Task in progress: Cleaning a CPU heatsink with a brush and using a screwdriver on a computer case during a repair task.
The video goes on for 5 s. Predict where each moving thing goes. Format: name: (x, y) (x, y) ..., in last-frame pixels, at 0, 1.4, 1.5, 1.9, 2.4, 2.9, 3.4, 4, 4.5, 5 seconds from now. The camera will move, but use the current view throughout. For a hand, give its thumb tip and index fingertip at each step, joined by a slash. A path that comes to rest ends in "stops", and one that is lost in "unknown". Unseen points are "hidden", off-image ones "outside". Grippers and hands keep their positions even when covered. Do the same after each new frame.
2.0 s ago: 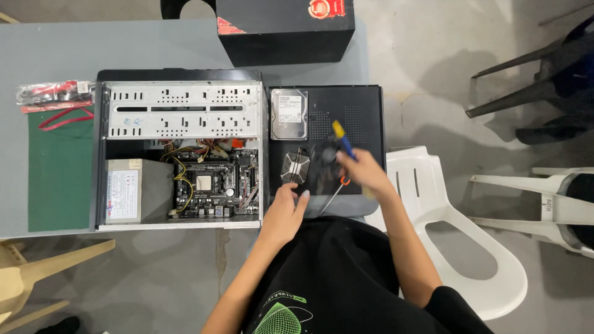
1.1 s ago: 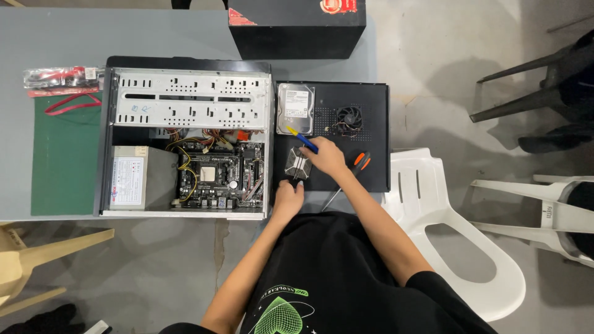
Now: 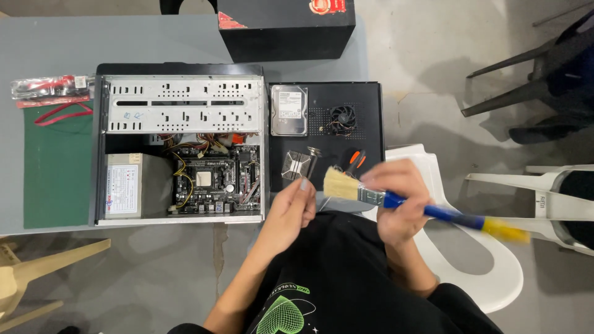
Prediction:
blue and yellow paintbrush: (422, 209) (465, 254) (469, 259) (463, 235) (380, 194) (369, 201) (384, 216) (380, 218) (372, 230) (371, 243)
metal heatsink retention clip: (309, 171) (310, 216) (309, 215) (283, 174) (292, 170) (302, 174) (298, 174) (277, 182) (280, 185) (284, 184)
left hand: (304, 182)/(313, 202) (304, 217)/(290, 232) (304, 217)/(293, 234) (283, 179)/(296, 197) (293, 176)/(302, 187) (305, 181)/(312, 193) (302, 187)/(314, 198) (280, 183)/(299, 171) (265, 178)/(288, 176) (279, 179)/(298, 180)
right hand: (430, 205)/(366, 186) (432, 221)/(398, 221) (479, 252)/(414, 236) (453, 204)/(406, 210) (359, 160)/(361, 161) (342, 172)/(342, 171) (357, 197)/(354, 195) (353, 194)/(347, 191) (330, 201)/(329, 213) (330, 208)/(332, 222)

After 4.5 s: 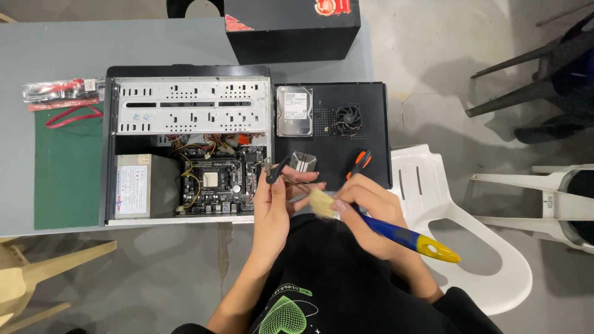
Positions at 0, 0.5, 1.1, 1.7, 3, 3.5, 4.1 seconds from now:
blue and yellow paintbrush: (381, 227) (380, 240) (375, 236) (388, 234) (363, 244) (379, 239) (409, 245)
metal heatsink retention clip: (291, 181) (294, 179) (276, 174) (277, 181) (295, 185) (323, 199) (316, 204)
left hand: (272, 176)/(295, 175) (287, 177)/(305, 179) (259, 163)/(268, 171) (259, 166)/(263, 168) (281, 161)/(284, 174) (313, 175)/(324, 181) (314, 176)/(340, 187)
right hand: (338, 198)/(337, 210) (338, 205)/(340, 220) (333, 220)/(327, 221) (345, 215)/(337, 215) (319, 228)/(319, 235) (336, 210)/(333, 210) (380, 220)/(358, 218)

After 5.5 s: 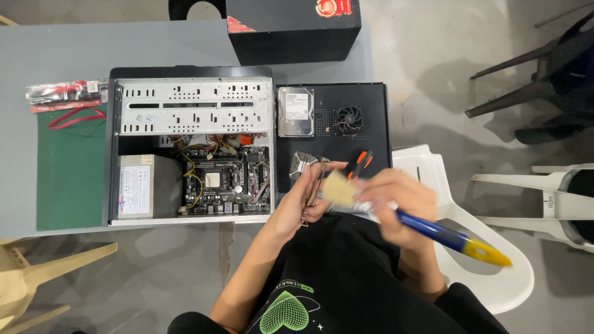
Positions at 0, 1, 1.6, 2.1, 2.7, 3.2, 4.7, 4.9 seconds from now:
blue and yellow paintbrush: (413, 223) (423, 220) (407, 235) (388, 218) (409, 229) (421, 225) (403, 209) (441, 206)
metal heatsink retention clip: (315, 190) (301, 194) (306, 194) (310, 181) (318, 179) (311, 174) (319, 184) (306, 176)
left hand: (311, 168)/(337, 167) (291, 189)/(306, 201) (301, 184)/(317, 174) (299, 181)/(316, 157) (318, 187)/(326, 173) (308, 181)/(318, 161) (318, 187)/(325, 184) (305, 179)/(312, 179)
right hand: (369, 196)/(357, 201) (397, 181)/(375, 192) (363, 210)/(347, 218) (351, 192)/(348, 200) (379, 188)/(358, 199) (391, 192)/(365, 199) (360, 183)/(351, 203) (398, 168)/(385, 191)

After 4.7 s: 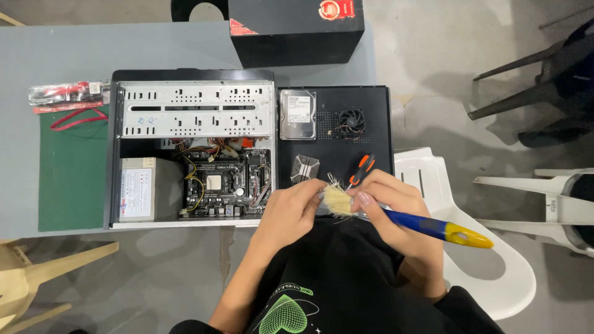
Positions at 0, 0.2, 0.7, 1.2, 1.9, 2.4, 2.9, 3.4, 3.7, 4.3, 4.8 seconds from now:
blue and yellow paintbrush: (406, 220) (444, 218) (422, 221) (437, 228) (444, 215) (441, 225) (425, 204) (422, 203) (421, 207) (420, 193) (419, 200)
metal heatsink retention clip: (321, 190) (308, 182) (324, 188) (327, 192) (340, 200) (335, 202) (334, 206) (332, 193) (326, 196) (317, 187) (322, 188)
left hand: (320, 193)/(327, 191) (307, 186)/(314, 186) (321, 191)/(331, 185) (319, 198)/(330, 190) (330, 202)/(348, 197) (329, 207)/(347, 199) (324, 208)/(342, 209) (319, 193)/(335, 190) (321, 193)/(334, 190) (314, 184)/(316, 197) (318, 187)/(320, 198)
right hand: (362, 192)/(353, 213) (402, 178)/(388, 200) (364, 197)/(371, 195) (375, 202)/(378, 196) (378, 210)/(380, 201) (374, 218)/(373, 215) (366, 201)/(363, 199) (363, 193)/(359, 187) (358, 190)/(355, 190) (371, 175)/(361, 176) (373, 171)/(363, 170)

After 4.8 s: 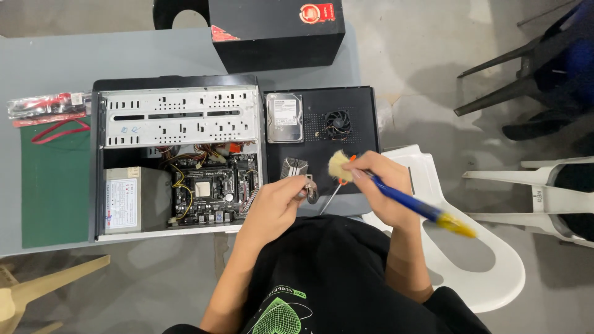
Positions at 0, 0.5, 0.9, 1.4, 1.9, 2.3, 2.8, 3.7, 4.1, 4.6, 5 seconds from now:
blue and yellow paintbrush: (401, 197) (417, 219) (424, 220) (423, 226) (438, 229) (437, 238) (423, 230) (396, 201) (389, 198) (395, 183) (373, 181)
metal heatsink retention clip: (307, 189) (310, 195) (310, 200) (316, 197) (324, 197) (323, 204) (312, 187) (310, 189) (305, 189) (303, 179) (305, 175)
left hand: (303, 188)/(306, 200) (306, 192)/(307, 208) (307, 190)/(314, 209) (313, 196)/(315, 211) (320, 194)/(323, 209) (322, 198)/(327, 212) (306, 191)/(317, 196) (319, 191)/(323, 191) (312, 186)/(318, 186) (302, 174)/(310, 184) (301, 172)/(309, 180)
right hand: (355, 170)/(346, 169) (358, 197)/(348, 185) (369, 190)/(362, 185) (365, 202)/(356, 196) (376, 202)/(365, 199) (378, 212)/(366, 208) (367, 209)/(360, 204) (342, 190)/(337, 194) (339, 183)/(332, 182) (352, 159)/(348, 157) (358, 161)/(348, 159)

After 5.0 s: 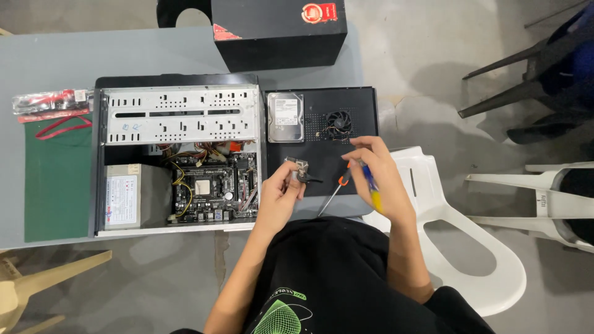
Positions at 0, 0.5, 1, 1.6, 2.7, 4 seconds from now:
blue and yellow paintbrush: (369, 181) (357, 192) (374, 168) (355, 149) (344, 167) (392, 151)
metal heatsink retention clip: (302, 174) (327, 195) (339, 192) (330, 154) (326, 149) hidden
square aluminium heatsink: (294, 169) (294, 169) (296, 166) (294, 171) (301, 172) (297, 142)
left hand: (298, 171)/(305, 180) (323, 191)/(325, 194) (304, 174)/(305, 170) (298, 190)/(285, 175) (309, 184)/(286, 170) (277, 122)/(301, 119)
right hand: (355, 161)/(345, 158) (334, 202)/(330, 187) (354, 171)/(353, 169) (344, 154)/(349, 151) (335, 167)/(338, 170) (389, 127)/(352, 130)

